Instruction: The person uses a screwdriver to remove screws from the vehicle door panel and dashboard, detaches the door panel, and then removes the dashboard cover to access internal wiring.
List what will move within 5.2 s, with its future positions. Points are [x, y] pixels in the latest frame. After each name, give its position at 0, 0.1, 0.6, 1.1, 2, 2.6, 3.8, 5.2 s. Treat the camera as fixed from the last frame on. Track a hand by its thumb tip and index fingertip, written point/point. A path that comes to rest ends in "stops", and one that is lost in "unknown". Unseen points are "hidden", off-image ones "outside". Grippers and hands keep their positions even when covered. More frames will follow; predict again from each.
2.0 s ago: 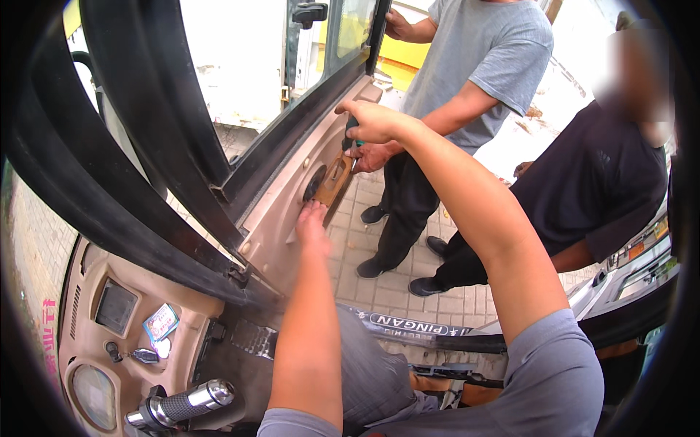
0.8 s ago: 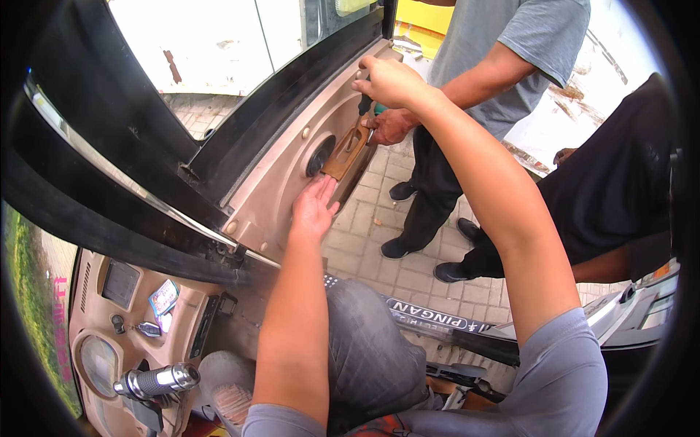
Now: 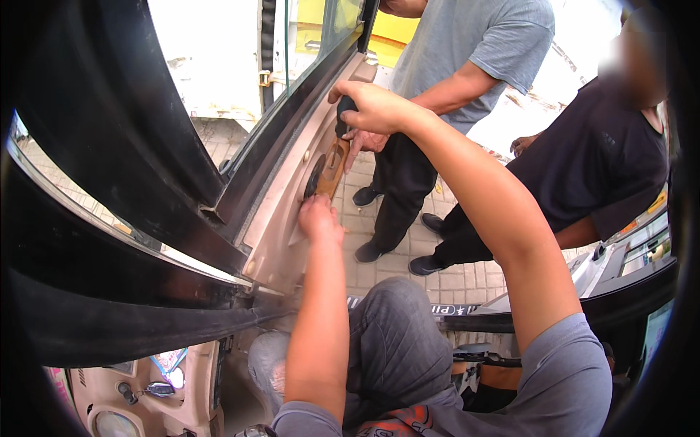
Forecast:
teal-handled screwdriver: [342, 127] [343, 127] [397, 151] [362, 203] [374, 194] [364, 195] [355, 197] [371, 185]
wood-grain door handle trim: [332, 169] [331, 170] [333, 171] [331, 168] [358, 156] [337, 162] [326, 158] [331, 165]
left hand: [325, 194]/[315, 190] [325, 194]/[316, 190] [317, 197]/[311, 193] [320, 197]/[314, 193] [360, 188]/[355, 187] [324, 186]/[331, 189] [319, 190]/[319, 173] [332, 207]/[331, 178]
right hand: [339, 112]/[337, 95] [339, 113]/[337, 95] [387, 101]/[380, 100] [337, 160]/[348, 165] [356, 148]/[359, 156] [341, 147]/[345, 156] [333, 152]/[332, 163] [336, 134]/[335, 147]

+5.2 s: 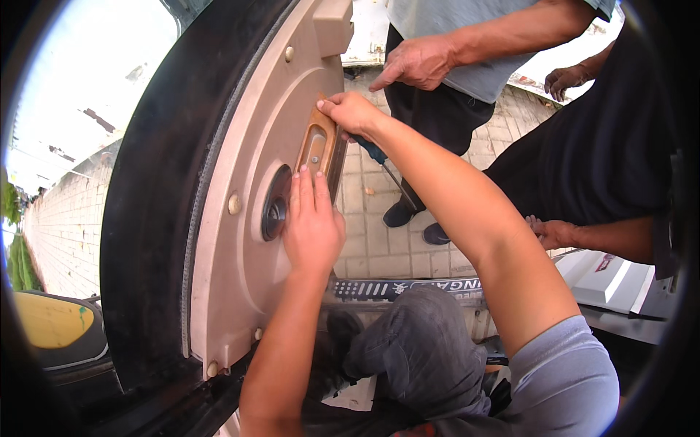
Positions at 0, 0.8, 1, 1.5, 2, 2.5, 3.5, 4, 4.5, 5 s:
teal-handled screwdriver: [380, 158] [304, 134] [305, 135] [300, 138] [297, 147] [296, 151] [285, 150] [291, 105] [273, 151] [277, 150]
left hand: [326, 208]/[315, 173] [336, 197]/[320, 162] stops
right hand: [316, 101]/[321, 117] [279, 42]/[306, 83] [280, 47]/[307, 86] [279, 51]/[304, 91] [282, 62]/[309, 102] [274, 81]/[300, 112] [268, 137]/[278, 99] [282, 112]/[285, 90] [259, 147]/[264, 117] [261, 160]/[259, 110]

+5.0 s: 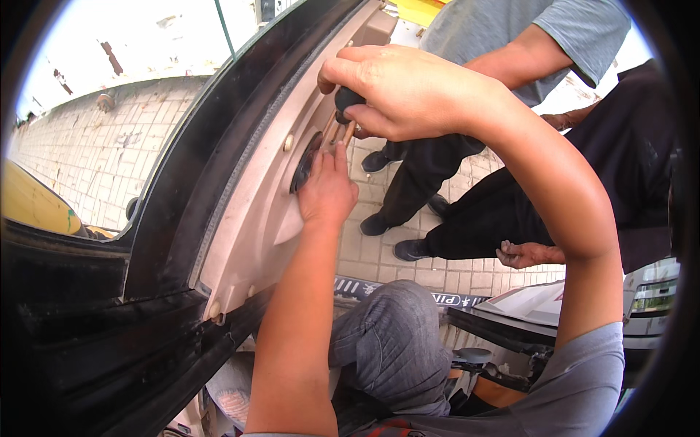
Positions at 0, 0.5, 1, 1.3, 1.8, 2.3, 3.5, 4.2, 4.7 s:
teal-handled screwdriver: [345, 111] [345, 113] [345, 112] [344, 114] [344, 110] [349, 100] [418, 159] [343, 255] [340, 241]
left hand: [346, 181]/[335, 144] [347, 181]/[336, 145] [347, 181]/[335, 146] [346, 180]/[335, 145] [346, 181]/[335, 145] [347, 181]/[335, 145] [389, 211]/[376, 196] [334, 295]/[330, 311] [342, 281]/[346, 287]
right hand: [333, 113]/[338, 78] [345, 104]/[350, 83] [336, 107]/[344, 83] [335, 105]/[346, 87] [342, 96]/[344, 82] [362, 88]/[342, 69] [428, 105]/[431, 106] [335, 147]/[336, 138] [364, 130]/[372, 141]

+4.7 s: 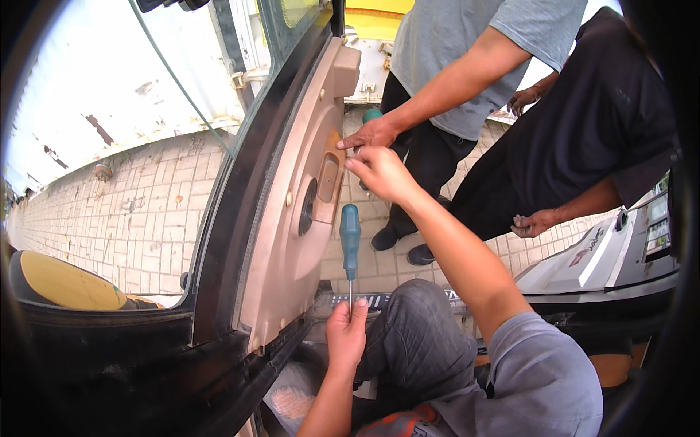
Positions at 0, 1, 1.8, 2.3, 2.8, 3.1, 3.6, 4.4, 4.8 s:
teal-handled screwdriver: [350, 265] [359, 331] [358, 335] [358, 332] [357, 331] [353, 332] [356, 325] [360, 283] [353, 285]
left hand: [360, 300]/[365, 305] [346, 362]/[343, 362] [345, 363]/[343, 365] [344, 363]/[341, 362] [344, 363]/[341, 362] [339, 362]/[337, 363] [340, 354]/[341, 352] [355, 324]/[354, 323] [349, 326]/[347, 327]
right hand: [348, 163]/[358, 170] [337, 224]/[337, 196] [341, 208]/[331, 195] [353, 183]/[337, 181] [348, 190]/[341, 187] [346, 188]/[344, 184] [344, 196]/[338, 189] [438, 333]/[439, 330] [449, 335]/[451, 330]

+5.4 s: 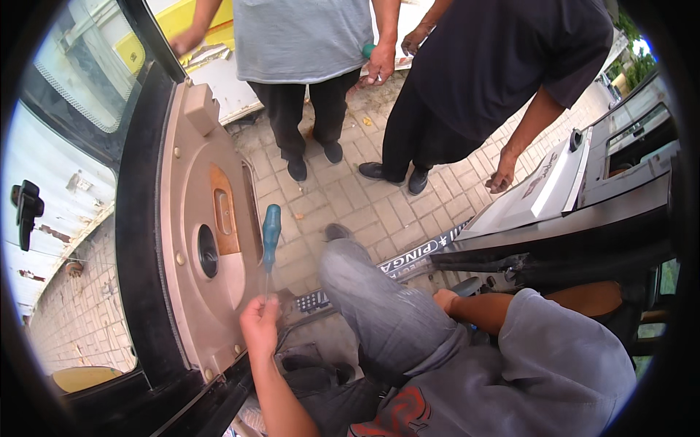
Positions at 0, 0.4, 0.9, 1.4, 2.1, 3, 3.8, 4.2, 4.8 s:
teal-handled screwdriver: [269, 258] [267, 249] [299, 270] [328, 260] [292, 153] [244, 145] [200, 168] [200, 169] [197, 176]
left hand: [274, 300]/[275, 300] [268, 295]/[269, 293] [291, 312]/[291, 310] [323, 297]/[324, 297] [255, 255]/[256, 253] [241, 234]/[244, 227] [252, 217]/[240, 218] [254, 215]/[247, 212] [255, 212]/[243, 220]
right hand: [435, 316]/[435, 308] [433, 303]/[433, 296] [444, 316]/[438, 308] [370, 219]/[372, 234] [308, 127]/[307, 120] [280, 122]/[262, 114] [211, 161]/[202, 156] [208, 165]/[198, 162] [205, 173]/[195, 170]

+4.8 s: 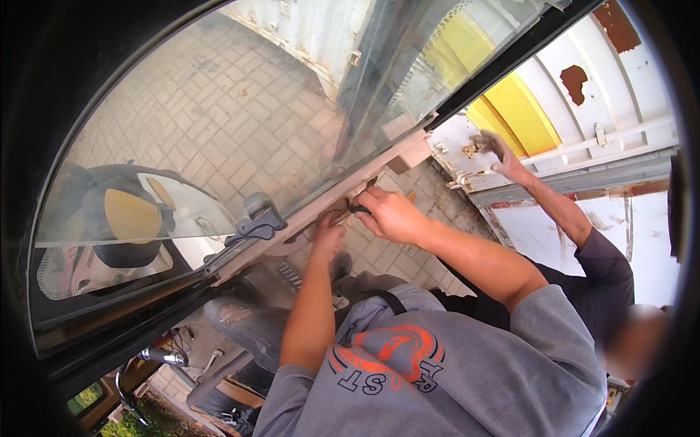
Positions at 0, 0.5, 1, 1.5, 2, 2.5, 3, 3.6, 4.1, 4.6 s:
teal-handled screwdriver: [355, 209] [350, 208] [341, 203] [337, 207] [334, 205] [334, 206] [335, 206] hidden hidden hidden
left hand: [343, 231]/[331, 213] [342, 230]/[330, 213] [344, 231]/[332, 213] [345, 232]/[333, 212] [338, 219]/[334, 209] [335, 220]/[335, 205] [339, 220]/[339, 211] [335, 220]/[327, 213] [334, 214]/[332, 209] [342, 220]/[333, 213]
right hand: [361, 216]/[359, 205] [355, 215]/[354, 203] [347, 210]/[344, 195] [342, 211]/[341, 195] [340, 214]/[340, 195] [344, 213]/[343, 198] [347, 217]/[341, 195] [350, 210]/[341, 189] [339, 209]/[338, 190] [342, 210]/[342, 188]

